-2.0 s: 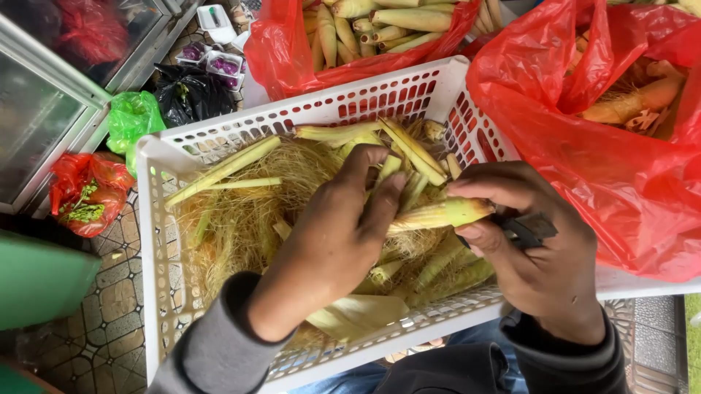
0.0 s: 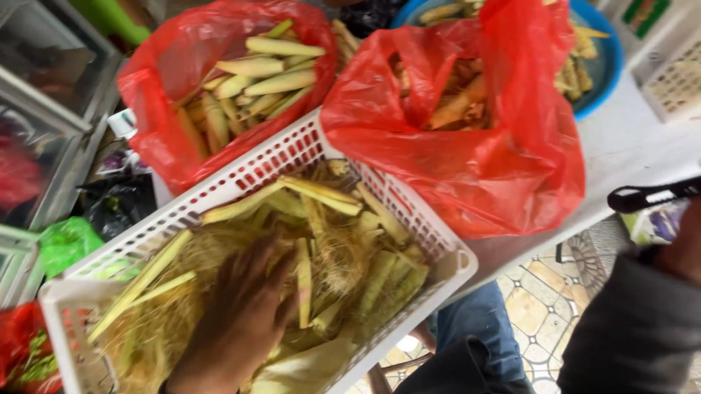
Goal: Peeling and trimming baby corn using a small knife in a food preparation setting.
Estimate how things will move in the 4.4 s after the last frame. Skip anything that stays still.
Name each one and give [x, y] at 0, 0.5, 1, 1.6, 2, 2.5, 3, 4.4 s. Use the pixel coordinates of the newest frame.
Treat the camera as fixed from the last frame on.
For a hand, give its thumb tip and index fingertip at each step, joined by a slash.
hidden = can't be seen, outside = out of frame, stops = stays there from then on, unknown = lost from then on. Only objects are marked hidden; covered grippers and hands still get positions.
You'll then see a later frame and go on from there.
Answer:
small black utility knife: hidden [632, 49] [549, 231] [405, 249] [404, 250] [400, 241] [378, 244] [369, 244]
heap of corn silk and husks: [274, 279] [272, 286] [267, 302] [266, 298] [260, 304] [266, 301] [280, 288] [262, 312]
left hand: [306, 290]/[298, 250] [313, 300]/[297, 251] [267, 297]/[273, 254] [197, 338]/[230, 297] [212, 270]/[249, 229] [296, 237]/[270, 270] [280, 226]/[285, 212] [226, 349]/[233, 336]

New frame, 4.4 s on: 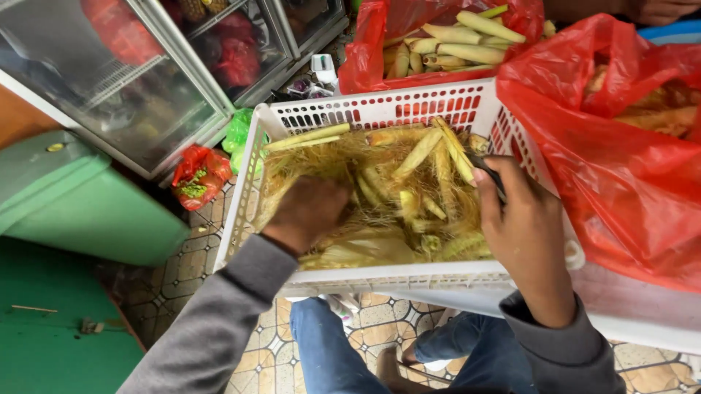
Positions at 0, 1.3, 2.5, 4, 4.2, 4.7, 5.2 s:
small black utility knife: [493, 178] [467, 178] [481, 176] [484, 181] [485, 180] [480, 184] [481, 191]
pale yellow baby corn ear: hidden hidden hidden hidden hidden [431, 149] [439, 163]
heap of corn silk and husks: [367, 202] [376, 175] [371, 198] [373, 187] [374, 195] [359, 180] [359, 180]
left hand: [336, 203]/[343, 201] [386, 157]/[407, 139] [404, 185]/[387, 178] [359, 188]/[368, 177] [350, 211]/[362, 189] [426, 160]/[436, 148] [429, 181]/[445, 152]
right hand: [481, 178]/[487, 171] [464, 190]/[459, 164] [482, 181]/[472, 179] [486, 181]/[475, 180] [487, 177]/[483, 172] [471, 187]/[478, 180] [463, 189]/[471, 177]

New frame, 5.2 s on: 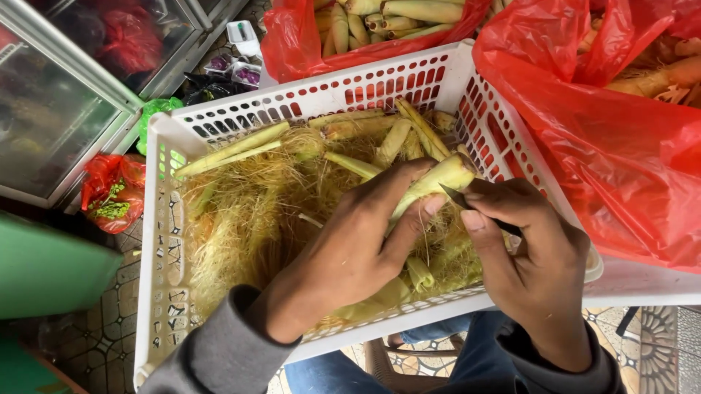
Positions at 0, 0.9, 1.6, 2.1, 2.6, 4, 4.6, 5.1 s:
small black utility knife: [493, 218] [506, 217] [506, 220] [511, 222] [511, 220] [489, 220] [522, 238] [434, 220]
pale yellow baby corn ear: [430, 186] [461, 185] [453, 196] [461, 193] [456, 199] [424, 232] [379, 194] [364, 176]
left hand: [420, 211]/[437, 168] [428, 216]/[454, 148] [444, 220]/[445, 168] [454, 215]/[446, 174] [468, 220]/[451, 171] [425, 206]/[449, 178] [367, 167]/[405, 143] [369, 182]/[378, 127]
right hand: [468, 217]/[475, 198] [490, 219]/[504, 202] [486, 219]/[501, 205] [492, 221]/[506, 206] [496, 222]/[513, 207] [482, 224]/[490, 212] [504, 242]/[522, 224] [418, 197]/[419, 184]

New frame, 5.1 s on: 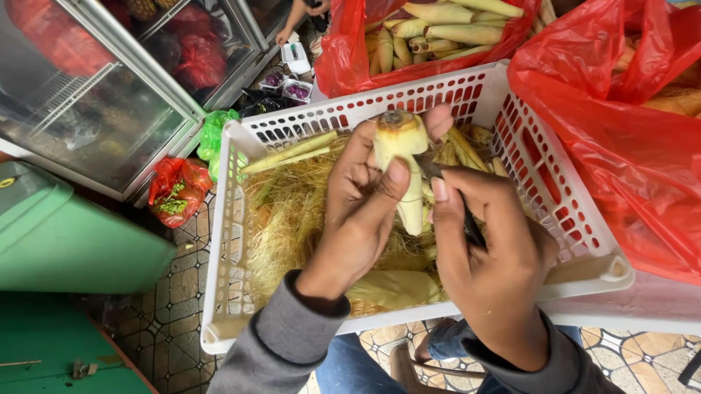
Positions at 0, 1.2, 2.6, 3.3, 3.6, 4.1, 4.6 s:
small black utility knife: [460, 208] [519, 185] [649, 165] [565, 184] [570, 189] [556, 198] [560, 203]
pale yellow baby corn ear: [403, 166] [439, 179] [559, 139] [505, 159] [493, 169] [501, 155] [505, 182]
left hand: [407, 170]/[416, 130] [449, 198]/[445, 157] [376, 153]/[376, 195] [512, 172]/[520, 145] [513, 169]/[516, 148] [497, 159]/[498, 141] [461, 130]/[476, 103]
right hand: [447, 189]/[449, 177] [468, 169]/[465, 158] [628, 126]/[604, 120] [524, 168]/[525, 126] [514, 174]/[523, 132] [500, 185]/[528, 123] [520, 189]/[517, 135]

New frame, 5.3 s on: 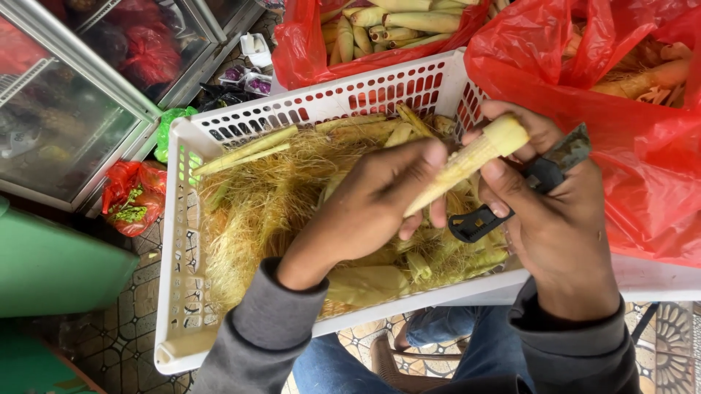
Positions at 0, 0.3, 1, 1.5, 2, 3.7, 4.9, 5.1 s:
small black utility knife: [528, 184] [552, 178] [556, 177] [537, 183] [542, 186] outside [564, 223] [548, 209]
pale yellow baby corn ear: [467, 162] [492, 157] [491, 150] [468, 168] [485, 161] hidden hidden hidden
heap of corn silk and husks: [323, 213] [323, 213] [323, 213] [323, 213] [323, 213] [355, 225] [341, 206] [342, 216]
left hand: [434, 161]/[458, 167] [422, 164]/[405, 205] [465, 185]/[456, 135] [412, 143]/[424, 136] [454, 180]/[450, 180] [331, 252]/[331, 196] [376, 218]/[394, 183] [360, 211]/[389, 174]
right hand: [486, 164]/[487, 110] [524, 151]/[531, 97] [531, 142]/[535, 122] [499, 165]/[502, 117] [501, 168]/[506, 120] outside [434, 209]/[434, 184] [447, 204]/[447, 183]

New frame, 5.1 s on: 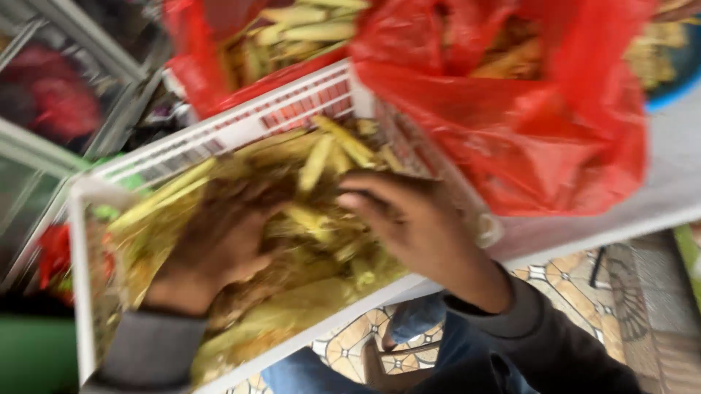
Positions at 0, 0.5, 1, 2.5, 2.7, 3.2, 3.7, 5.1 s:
small black utility knife: [436, 194] [402, 170] [399, 177] [390, 180] stops
heap of corn silk and husks: [263, 241] [273, 233] [269, 231] [266, 232] [259, 231] [259, 231] [251, 222] [237, 233]
left hand: [284, 231]/[306, 188] [217, 197]/[232, 172] [289, 249]/[295, 242] [309, 188]/[327, 162] [316, 200]/[319, 199] [301, 199]/[336, 170] [306, 270]/[308, 259] [342, 176]/[345, 167]
right hand: [345, 210]/[345, 189] [378, 166]/[383, 158] [379, 178]/[388, 165] [373, 171]/[376, 171] [372, 172]/[375, 173] [369, 174]/[371, 173] [375, 175]/[379, 173] [366, 161]/[389, 119]

